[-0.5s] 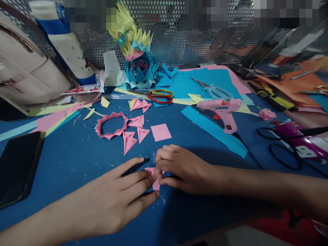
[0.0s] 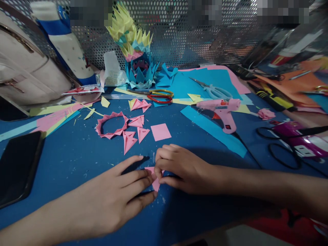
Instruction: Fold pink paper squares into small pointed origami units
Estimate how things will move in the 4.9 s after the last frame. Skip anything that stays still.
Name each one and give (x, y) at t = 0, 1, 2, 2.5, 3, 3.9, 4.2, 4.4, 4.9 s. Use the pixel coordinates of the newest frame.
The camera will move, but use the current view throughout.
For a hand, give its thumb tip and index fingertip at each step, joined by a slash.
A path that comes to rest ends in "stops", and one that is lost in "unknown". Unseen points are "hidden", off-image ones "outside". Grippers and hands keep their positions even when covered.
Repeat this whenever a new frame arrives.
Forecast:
left hand: (142, 206)/(157, 195) (138, 196)/(157, 192) (140, 198)/(157, 194) (139, 199)/(161, 195) (138, 199)/(159, 195) (142, 202)/(158, 192) (140, 202)/(159, 198) (139, 202)/(162, 197) (139, 200)/(160, 188)
right hand: (159, 179)/(159, 177) (156, 185)/(155, 183) (158, 183)/(156, 186) (158, 179)/(159, 177) (157, 176)/(159, 175) (158, 175)/(159, 175) (158, 176)/(159, 175) (158, 176)/(160, 176) (161, 175)/(160, 174)

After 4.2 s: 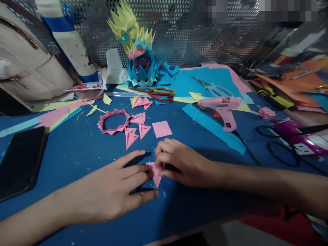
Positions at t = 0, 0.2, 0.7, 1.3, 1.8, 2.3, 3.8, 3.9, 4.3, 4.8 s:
left hand: (142, 195)/(160, 191) (140, 194)/(163, 190) (141, 193)/(161, 182) (143, 193)/(162, 182) (142, 193)/(160, 183) (142, 193)/(160, 180) (144, 194)/(161, 189) (146, 195)/(161, 190) (148, 195)/(161, 190) (146, 190)/(158, 184)
right hand: (159, 171)/(160, 170) (159, 171)/(161, 171) (162, 170)/(161, 169) (173, 168)/(166, 166) (165, 165)/(162, 163) (159, 167)/(159, 163) (165, 160)/(159, 159) (164, 157)/(159, 158) (161, 166)/(162, 164) (164, 180)/(167, 179)

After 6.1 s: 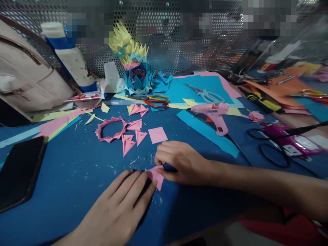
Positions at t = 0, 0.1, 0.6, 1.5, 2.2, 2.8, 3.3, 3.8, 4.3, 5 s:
right hand: (160, 168)/(162, 167) (158, 167)/(160, 167) (162, 169)/(160, 168) (163, 172)/(159, 170) (164, 172)/(163, 171) (169, 171)/(174, 170) (166, 172)/(173, 170) (159, 170)/(163, 168) (161, 169)/(162, 168) (165, 177)/(164, 173)

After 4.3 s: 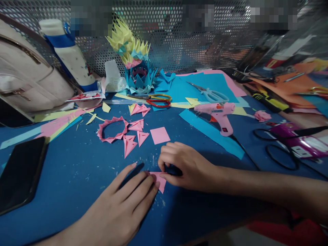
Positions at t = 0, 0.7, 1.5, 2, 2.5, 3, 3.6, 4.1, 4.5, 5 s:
folded pink paper piece: (160, 180) (160, 180) (160, 180) (159, 180) (157, 178) (153, 173) (151, 118) (154, 119) stops
pink paper square: (160, 135) (160, 135) (160, 135) (160, 135) (160, 135) (160, 135) (160, 135) (160, 135) (160, 138) (149, 175)
left hand: (150, 207)/(159, 186) (151, 206)/(158, 184) (146, 196)/(156, 185) (143, 194)/(156, 185) (141, 195)/(154, 185) (139, 195)/(154, 178) (139, 194)/(154, 181) (139, 193)/(154, 183) (138, 192)/(155, 184) (141, 165)/(139, 162)
right hand: (163, 171)/(164, 171) (168, 180)/(166, 175) (168, 181)/(163, 174) (176, 183)/(166, 177) (166, 174)/(159, 173) (162, 175)/(158, 171) (154, 116)/(158, 118) (160, 140)/(160, 129) (158, 141)/(162, 138) (148, 174)/(144, 167)

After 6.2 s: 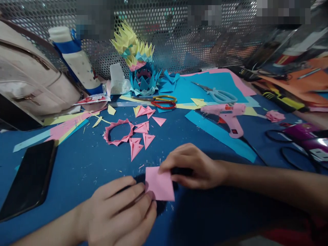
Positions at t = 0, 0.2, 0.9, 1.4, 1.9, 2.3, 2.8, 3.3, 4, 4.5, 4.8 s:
pink paper square: (160, 183) (162, 189) (163, 170) (162, 173) (162, 173) (162, 173) (162, 173) (163, 174) (165, 175) (167, 175) (165, 170)
left hand: (142, 206)/(155, 208) (141, 204)/(156, 196) (149, 191)/(160, 179) (150, 197)/(160, 181) (148, 193)/(157, 179) (148, 195)/(157, 179) (149, 194)/(160, 179) (152, 199)/(163, 182) (152, 198)/(163, 185) (146, 192)/(164, 181) (145, 192)/(165, 178)
right hand: (170, 178)/(160, 174) (164, 174)/(156, 163) (164, 163)/(162, 163) (166, 176)/(168, 175) (166, 180)/(166, 176) (166, 181)/(167, 177) (169, 183)/(170, 177) (167, 177)/(162, 170) (178, 171)/(192, 172) (166, 170)/(175, 168) (169, 165)/(182, 171)

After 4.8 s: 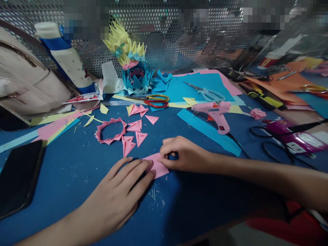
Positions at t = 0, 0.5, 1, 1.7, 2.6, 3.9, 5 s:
pink paper square: (156, 165) (156, 175) (157, 178) (157, 180) stops
left hand: (137, 187)/(156, 173) (148, 199)/(160, 183) (149, 207)/(162, 189) (151, 211)/(166, 192) (154, 211)/(166, 187) (153, 228)/(167, 187) (152, 226)/(167, 193)
right hand: (160, 160)/(172, 166) (163, 162)/(157, 169) (166, 181)/(165, 180) (157, 183)/(160, 180) (151, 177)/(152, 175) stops

